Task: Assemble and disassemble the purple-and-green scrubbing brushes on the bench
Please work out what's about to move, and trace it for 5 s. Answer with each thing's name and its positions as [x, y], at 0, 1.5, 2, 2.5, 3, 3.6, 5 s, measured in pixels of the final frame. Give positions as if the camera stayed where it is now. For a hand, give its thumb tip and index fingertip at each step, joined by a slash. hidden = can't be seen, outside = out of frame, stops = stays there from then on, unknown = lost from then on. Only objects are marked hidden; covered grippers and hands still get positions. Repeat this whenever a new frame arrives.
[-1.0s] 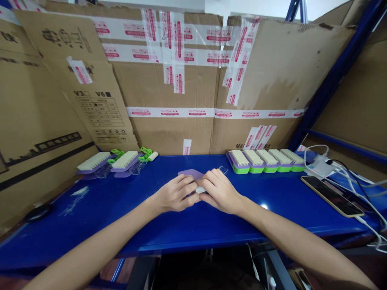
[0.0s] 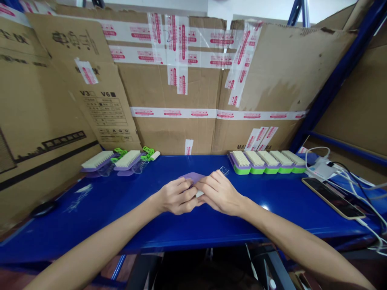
small white-and-green brush insert: [200, 193] [201, 188] [201, 188] [201, 189] [201, 190] [202, 183] [204, 179]
left hand: [201, 199]/[195, 200] [201, 195]/[196, 198] [200, 196]/[193, 198] [201, 197]/[194, 199] [199, 197]/[194, 199] [202, 196]/[195, 184] [200, 195]/[199, 169]
right hand: [198, 195]/[194, 189] [199, 191]/[193, 184] [199, 191]/[194, 186] [199, 192]/[193, 186] [200, 194]/[194, 184] [200, 188]/[197, 177] [201, 185]/[196, 173]

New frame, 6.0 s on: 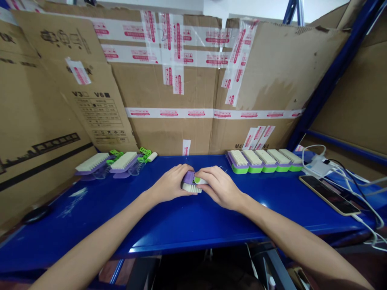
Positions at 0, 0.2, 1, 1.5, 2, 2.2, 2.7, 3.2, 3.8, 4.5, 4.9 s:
right hand: [199, 185]/[194, 177] [200, 185]/[196, 175] [201, 186]/[194, 177] [203, 185]/[195, 176] [203, 183]/[196, 172] [204, 183]/[198, 172] [205, 181]/[200, 169] [202, 181]/[198, 167] [202, 182]/[197, 175] [196, 190]/[197, 181] [195, 188]/[195, 177]

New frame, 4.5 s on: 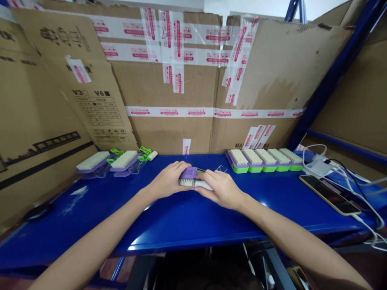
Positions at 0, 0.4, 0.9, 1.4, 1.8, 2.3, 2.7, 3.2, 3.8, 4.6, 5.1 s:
purple scrubbing brush with white bristles: [188, 176] [187, 175] [187, 174] [188, 174] [184, 168] stops
left hand: [195, 187]/[192, 171] [195, 187]/[191, 170] [193, 186]/[191, 167] [194, 187]/[190, 166] [190, 177]/[185, 160] stops
right hand: [196, 189]/[197, 180] [195, 187]/[195, 176] [196, 184]/[197, 174] [198, 181]/[199, 173] [201, 179]/[201, 177] [202, 182]/[203, 179] [203, 183]/[206, 183] [208, 184]/[205, 183] [211, 183]/[206, 182] [212, 185]/[205, 184] [211, 186]/[204, 184]

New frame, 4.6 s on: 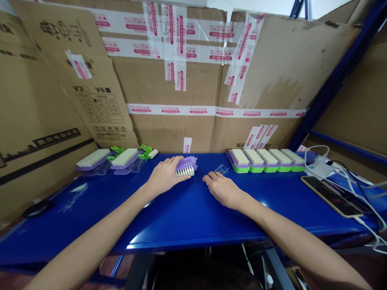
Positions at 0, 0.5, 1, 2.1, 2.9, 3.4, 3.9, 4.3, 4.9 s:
purple scrubbing brush with white bristles: [184, 167] [185, 167] [185, 167] [184, 167] [186, 166] [190, 172] [190, 175] stops
small white-and-green brush insert: hidden hidden [206, 184] [208, 182] hidden hidden hidden [205, 172] [206, 169]
left hand: [189, 175]/[183, 159] [188, 175]/[183, 159] [189, 174]/[183, 160] [190, 172]/[183, 159] [188, 168]/[183, 156] [191, 176]/[190, 161] [192, 180]/[192, 162] [191, 180]/[193, 162] [191, 180]/[195, 164]
right hand: [213, 185]/[205, 183] [211, 185]/[204, 184] [208, 186]/[205, 182] [209, 183]/[205, 178] [207, 179]/[203, 170] [206, 178]/[200, 166] [203, 176]/[197, 166] [203, 176]/[198, 168] [203, 175]/[208, 177]

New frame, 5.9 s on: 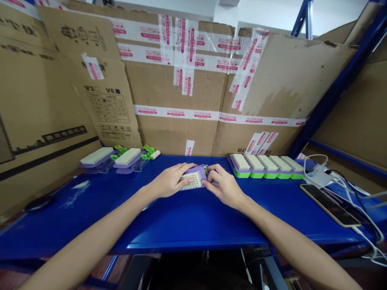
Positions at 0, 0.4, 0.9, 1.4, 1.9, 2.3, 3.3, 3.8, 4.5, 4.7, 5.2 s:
left hand: [192, 179]/[196, 166] [192, 179]/[196, 167] [192, 179]/[195, 167] [191, 179]/[195, 166] [191, 179]/[195, 166] [191, 179]/[195, 166] [192, 179]/[195, 167] [191, 179]/[195, 167] [195, 183]/[197, 165] [196, 196]/[199, 165] [197, 187]/[198, 165]
right hand: [205, 181]/[205, 180] [204, 182]/[207, 183] [204, 182]/[205, 182] [204, 182]/[204, 177] [203, 182]/[206, 181] [204, 182]/[204, 178] [204, 182]/[207, 182] [204, 182]/[207, 182] [204, 179]/[206, 180] [202, 181]/[202, 175] [204, 180]/[201, 169]

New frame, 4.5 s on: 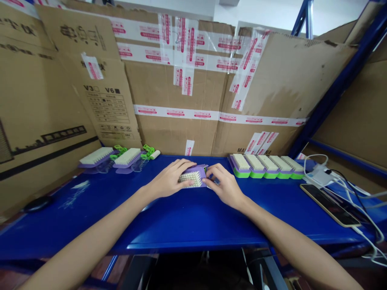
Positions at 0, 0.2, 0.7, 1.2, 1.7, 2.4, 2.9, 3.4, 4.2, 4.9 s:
left hand: [195, 183]/[197, 165] [196, 196]/[199, 165] [197, 187]/[198, 165] [194, 180]/[196, 167] [193, 178]/[197, 166] [191, 176]/[195, 164] [194, 179]/[195, 163] [195, 190]/[196, 161] [195, 187]/[196, 162] [195, 187]/[195, 166]
right hand: [204, 179]/[206, 180] [202, 181]/[202, 175] [204, 180]/[201, 169] [203, 181]/[202, 172] [203, 181]/[205, 172] [203, 182]/[202, 172] [203, 184]/[201, 167] [203, 184]/[199, 172] [203, 183]/[200, 172] [205, 179]/[206, 186]

